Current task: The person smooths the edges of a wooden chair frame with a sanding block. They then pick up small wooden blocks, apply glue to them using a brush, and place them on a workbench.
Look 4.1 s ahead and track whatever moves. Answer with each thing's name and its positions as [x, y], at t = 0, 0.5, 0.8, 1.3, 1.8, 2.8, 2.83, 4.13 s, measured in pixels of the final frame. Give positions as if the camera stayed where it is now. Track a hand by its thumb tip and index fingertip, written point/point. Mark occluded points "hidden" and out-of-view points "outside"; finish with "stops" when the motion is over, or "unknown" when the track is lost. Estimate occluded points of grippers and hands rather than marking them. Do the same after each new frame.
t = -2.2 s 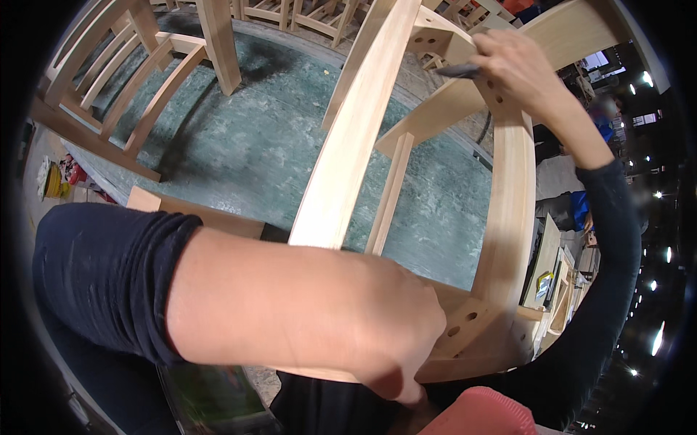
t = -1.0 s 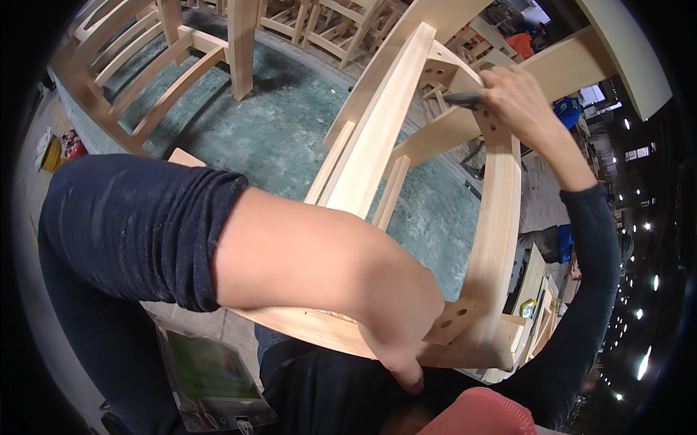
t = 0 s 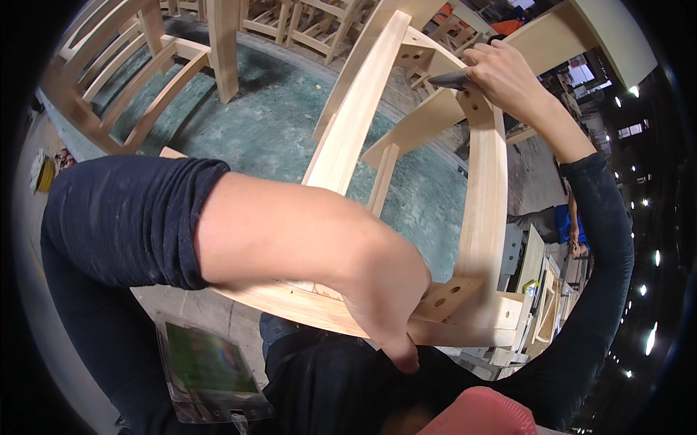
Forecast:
wooden chair frame: [403, 190] [401, 192] [403, 196] [397, 185] [399, 198] [402, 240] [418, 247] [416, 333]
dark sanding block: [450, 79] [453, 75] [454, 78] [571, 64] [528, 217] [390, 387] [384, 395] outside
left hand: [404, 361]/[380, 305] [402, 360]/[379, 304] [403, 362]/[372, 309] [402, 360]/[370, 303] [394, 366]/[379, 291] [389, 337]/[382, 269] [379, 326]/[379, 264] [373, 381]/[369, 375]
right hand: [478, 80]/[477, 77] [470, 77]/[472, 77] [467, 79]/[467, 77] [556, 73]/[563, 65] [501, 313]/[511, 320] [381, 385]/[383, 390] [376, 389]/[377, 394] outside

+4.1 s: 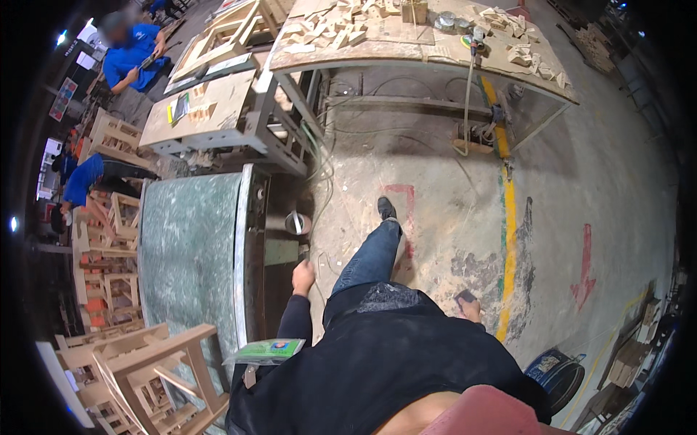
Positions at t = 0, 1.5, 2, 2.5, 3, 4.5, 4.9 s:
dark sanding block: [465, 298] [459, 17] [463, 8] stops
left hand: [308, 260]/[307, 262] [366, 125]/[366, 136] [364, 132]/[361, 138] [374, 112]/[373, 116] [370, 133]/[369, 138] [370, 120]/[369, 126] [369, 125]/[369, 131]
right hand: [458, 297]/[462, 299] [469, 20]/[471, 22] [486, 37]/[486, 35] [472, 42]/[477, 39] [474, 42]/[479, 40] unknown

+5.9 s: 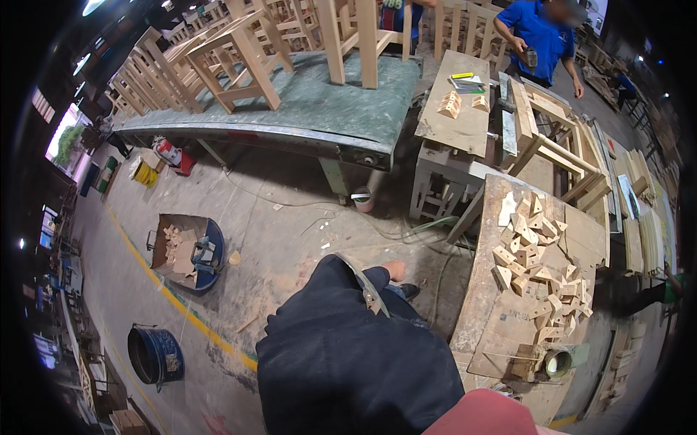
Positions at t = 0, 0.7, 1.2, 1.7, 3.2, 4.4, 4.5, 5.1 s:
left hand: [400, 276]/[399, 275] [396, 277]/[395, 275] [395, 278]/[394, 278] [396, 278]/[394, 277] [463, 253]/[462, 255] [465, 300]/[466, 301] [466, 303]/[468, 304] [517, 260]/[522, 255]

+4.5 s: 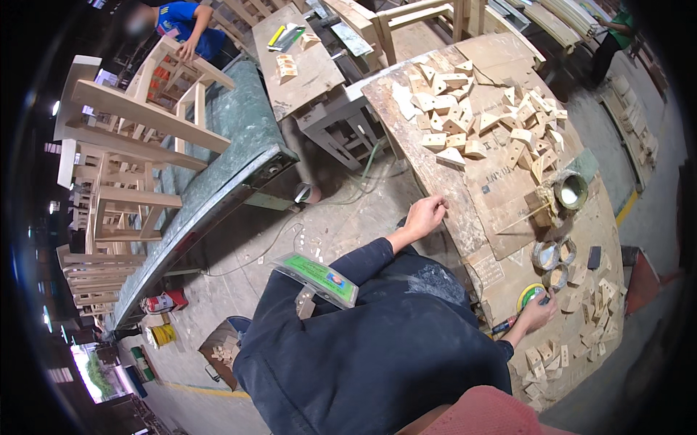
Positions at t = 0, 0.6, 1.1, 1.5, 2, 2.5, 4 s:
pair of small wooden corner blocks: hidden hidden [466, 116] [494, 124] [503, 174] [510, 235] [505, 247]
left hand: [441, 206]/[443, 205] [448, 131]/[449, 122] [464, 126]/[463, 111] [492, 121]/[495, 113] [504, 180]/[512, 173] [508, 234]/[516, 215] [497, 226]/[506, 224]
right hand: [546, 290]/[553, 287] [545, 293]/[551, 291] [543, 294]/[550, 292] [543, 295]/[549, 293] [531, 262]/[543, 255] [512, 252]/[523, 241] [512, 271]/[515, 250]

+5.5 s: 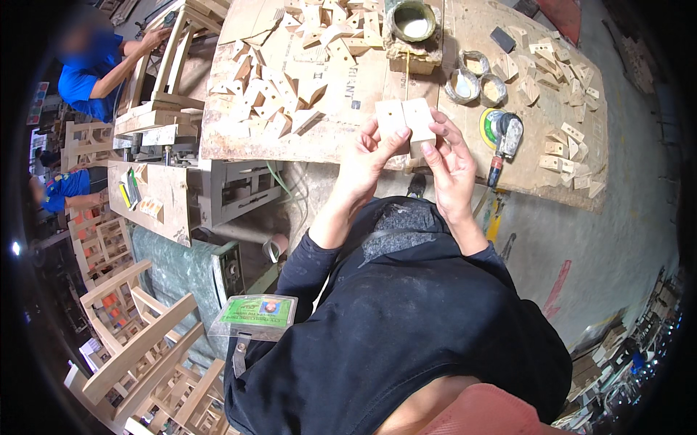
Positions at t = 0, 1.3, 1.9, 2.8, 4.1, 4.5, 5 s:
pair of small wooden corner blocks: [405, 121] [355, 113] [341, 110] [328, 118] [331, 92] [340, 91] [339, 92]
thin glue brush: [407, 78] [407, 78] [462, 105] [471, 30] [443, 47] [436, 55] [435, 73]
left hand: [405, 130]/[403, 112] [312, 108]/[359, 91] [299, 102]/[346, 79] [297, 127]/[325, 100] [292, 102]/[334, 78] [288, 104]/[348, 70] [287, 105]/[346, 71]
right hand: [428, 146]/[430, 126] [417, 113]/[402, 92] [460, 107]/[461, 104] [464, 28]/[464, 29] [468, 43]/[453, 46] [451, 51]/[443, 52] [455, 69]/[450, 68]

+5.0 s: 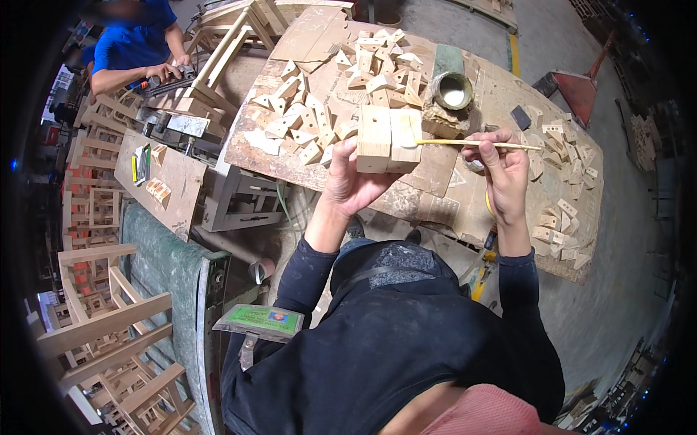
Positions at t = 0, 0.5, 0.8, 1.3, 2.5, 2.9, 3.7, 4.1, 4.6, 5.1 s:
pair of small wooden corner blocks: [389, 139] [392, 148] [388, 147] [384, 134] [376, 125] [372, 122] [368, 127] stops
thin glue brush: [473, 142] [478, 138] [474, 143] [479, 148] [454, 176] [465, 158] [450, 181] [451, 181] [452, 175] [451, 166]
left hand: [348, 137]/[395, 122] [342, 134]/[402, 129] [337, 133]/[403, 128] [366, 142]/[382, 118] [407, 152]/[345, 98] [397, 158]/[331, 105] [391, 163]/[325, 111] [390, 163]/[323, 113] [394, 164]/[328, 111] [394, 162]/[329, 112]
right hand: [486, 142]/[481, 140] [493, 139]/[486, 136] [488, 146]/[486, 141] [498, 150]/[497, 150] [464, 185]/[476, 180] [478, 165]/[484, 163] [458, 190]/[473, 186] [457, 194]/[470, 188] [455, 187]/[469, 183] [455, 182]/[466, 184]

